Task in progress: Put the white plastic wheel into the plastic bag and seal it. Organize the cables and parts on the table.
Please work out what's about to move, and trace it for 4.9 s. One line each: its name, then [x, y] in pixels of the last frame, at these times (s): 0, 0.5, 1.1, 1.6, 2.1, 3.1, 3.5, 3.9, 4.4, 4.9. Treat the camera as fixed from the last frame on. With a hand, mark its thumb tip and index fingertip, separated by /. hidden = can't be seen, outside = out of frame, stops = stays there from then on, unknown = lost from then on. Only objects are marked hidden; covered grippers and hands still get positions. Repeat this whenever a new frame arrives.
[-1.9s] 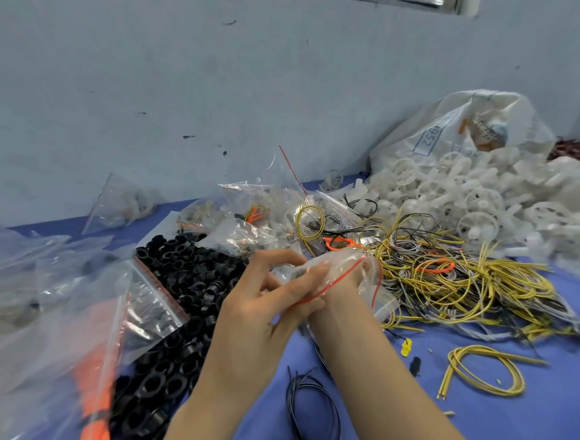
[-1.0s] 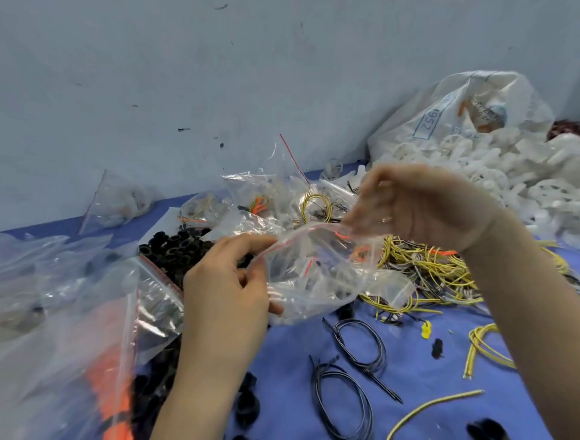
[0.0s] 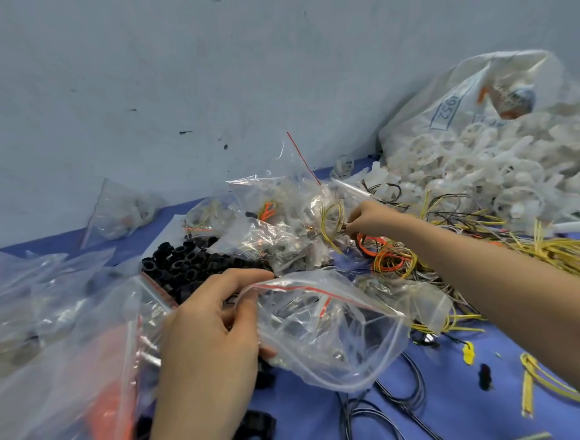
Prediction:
clear zip bag with red strip: [326, 328] [334, 335] [338, 331] [339, 334] [332, 333] [375, 362] [369, 363] [382, 358] [401, 351] [341, 232]
coiled yellow cable: [333, 222] [393, 237] [442, 292] [432, 325] [410, 321] hidden hidden hidden hidden [410, 375]
coiled grey cable: hidden hidden [456, 233] [488, 242] [480, 239] hidden hidden hidden outside [365, 344]
left hand: [252, 290]/[282, 284] [273, 293]/[302, 267] [276, 294]/[305, 272] [274, 293]/[306, 272] [264, 296]/[298, 274] [346, 296]/[369, 295] [434, 353]/[466, 328] unknown
right hand: [347, 232]/[354, 237] [376, 237]/[381, 238] [456, 227]/[444, 225] [472, 236]/[466, 243] [442, 243]/[440, 246] unknown

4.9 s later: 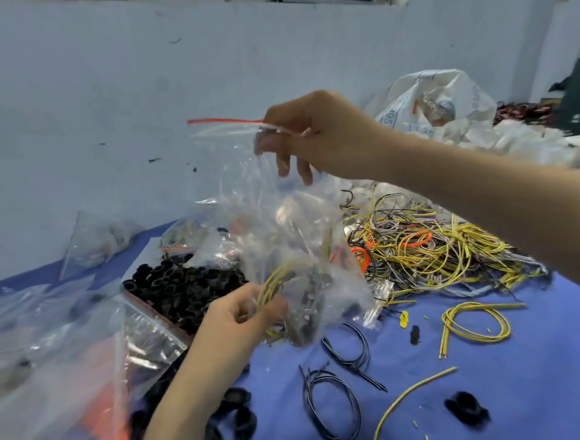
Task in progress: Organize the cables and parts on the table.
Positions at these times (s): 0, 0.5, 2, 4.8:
clear zip bag with red strip: [276, 231] [237, 228] [266, 348] hidden
coiled yellow cable: [283, 295] [233, 279] [255, 402] hidden
coiled grey cable: [299, 308] [252, 297] [274, 408] hidden
left hand: [291, 303]/[290, 307] [241, 284]/[246, 255] [223, 269]/[224, 256] unknown
right hand: [261, 143]/[262, 152] [291, 286]/[275, 271] [272, 268]/[269, 266] unknown

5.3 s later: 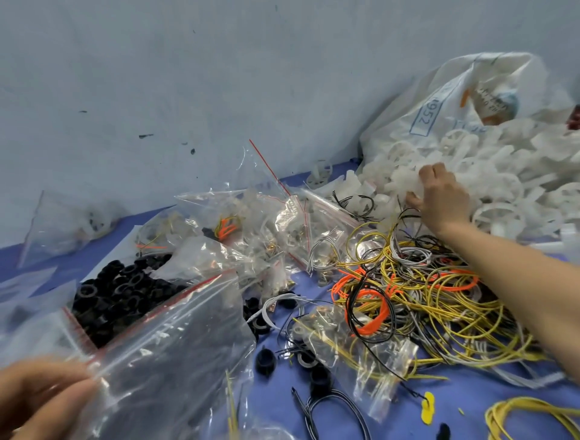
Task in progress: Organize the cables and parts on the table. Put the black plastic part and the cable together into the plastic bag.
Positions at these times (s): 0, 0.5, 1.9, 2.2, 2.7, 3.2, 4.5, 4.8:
white plastic spoked wheel: hidden [398, 71] hidden hidden hidden outside outside hidden
white plastic spoked wheel: hidden [338, 65] [189, 416] outside outside outside outside hidden

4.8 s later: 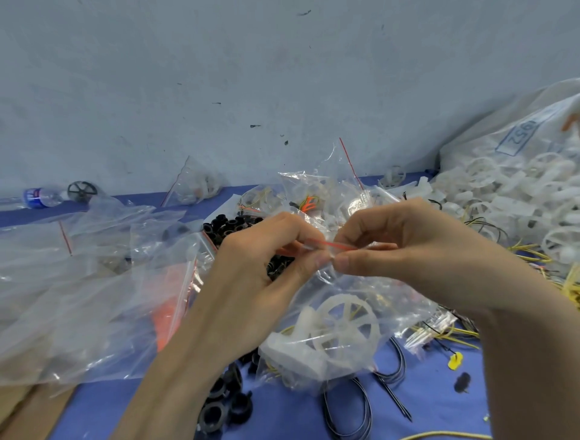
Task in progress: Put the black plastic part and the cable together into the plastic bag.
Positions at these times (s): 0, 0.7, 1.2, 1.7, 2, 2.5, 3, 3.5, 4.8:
clear zip bag with red strip: [326, 313] [328, 312] [331, 320] [324, 315] [318, 314] [317, 306] [315, 306] [323, 316] [310, 308]
white plastic spoked wheel: [292, 356] [293, 357] [293, 367] [287, 364] [286, 362] [286, 360] [284, 357] [288, 365] [280, 356]
white plastic spoked wheel: [345, 328] [348, 332] [349, 341] [342, 339] [339, 337] [337, 335] [334, 336] [341, 343] [330, 333]
left hand: [333, 251]/[333, 251] [324, 251]/[326, 256] [338, 264]/[318, 283] [331, 262]/[326, 283] [309, 256]/[310, 280] [287, 239]/[288, 267] [283, 240]/[287, 260] [328, 252]/[328, 257] [253, 237]/[246, 242]
right hand: [323, 275]/[325, 266] [334, 266]/[342, 268] [322, 274]/[339, 278] [335, 266]/[361, 276] [343, 263]/[365, 276] [369, 244]/[402, 259] [371, 236]/[401, 254] [334, 255]/[347, 270] [374, 254]/[386, 271]

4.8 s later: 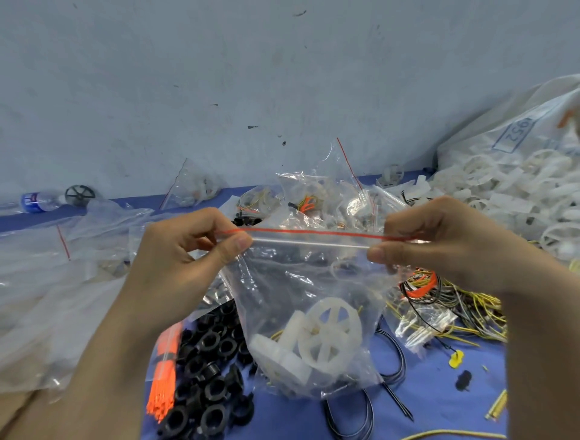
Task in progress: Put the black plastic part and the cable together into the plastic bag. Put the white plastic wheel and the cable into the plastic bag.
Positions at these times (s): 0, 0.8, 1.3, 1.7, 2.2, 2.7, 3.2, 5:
clear zip bag with red strip: [310, 308] [338, 349] [264, 153] [267, 168] stops
white plastic spoked wheel: [330, 334] [338, 324] hidden hidden hidden hidden hidden hidden
clear zip bag with red strip: hidden [194, 278] [188, 255] [274, 254] [268, 271] [269, 288] [234, 309] [264, 313]
left hand: [251, 239]/[244, 244] [211, 304]/[198, 267] [197, 269]/[202, 264] [317, 282]/[336, 269] [299, 242]/[308, 254] [287, 246]/[294, 252] [254, 244]/[249, 273] [217, 237]/[221, 256]
right hand: [372, 254]/[385, 270] [320, 303]/[324, 318] [345, 152]/[322, 168] [314, 222]/[304, 240] [295, 250]/[309, 253] [285, 258]/[308, 256] [328, 234]/[327, 208] [328, 230]/[313, 214]

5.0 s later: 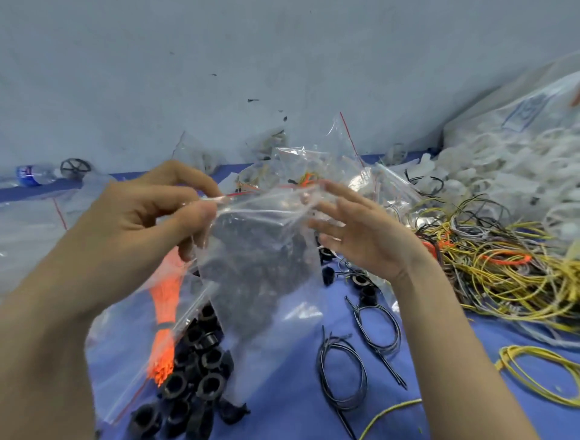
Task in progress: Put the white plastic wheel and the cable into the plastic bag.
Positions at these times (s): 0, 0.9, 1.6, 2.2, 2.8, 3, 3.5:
clear zip bag with red strip: [261, 281] [250, 198] [277, 188] [277, 183] [283, 187] [282, 186] [296, 191]
black plastic ring: [328, 275] [346, 265] hidden hidden hidden hidden hidden
thin white cable loop: [338, 242] [338, 242] [338, 242] [351, 216] [390, 272] [391, 282] [396, 286]
left hand: [213, 203]/[218, 223] [275, 233]/[272, 241] [271, 230]/[276, 229] [265, 220]/[272, 220] [266, 215]/[275, 216] [269, 212]/[275, 211] [278, 213]/[286, 211]
right hand: [329, 200]/[313, 185] [337, 257]/[345, 251] [379, 171]/[370, 186] [352, 209]/[338, 209] [403, 243]/[385, 238] [385, 260]/[378, 263] [394, 280]/[400, 273]

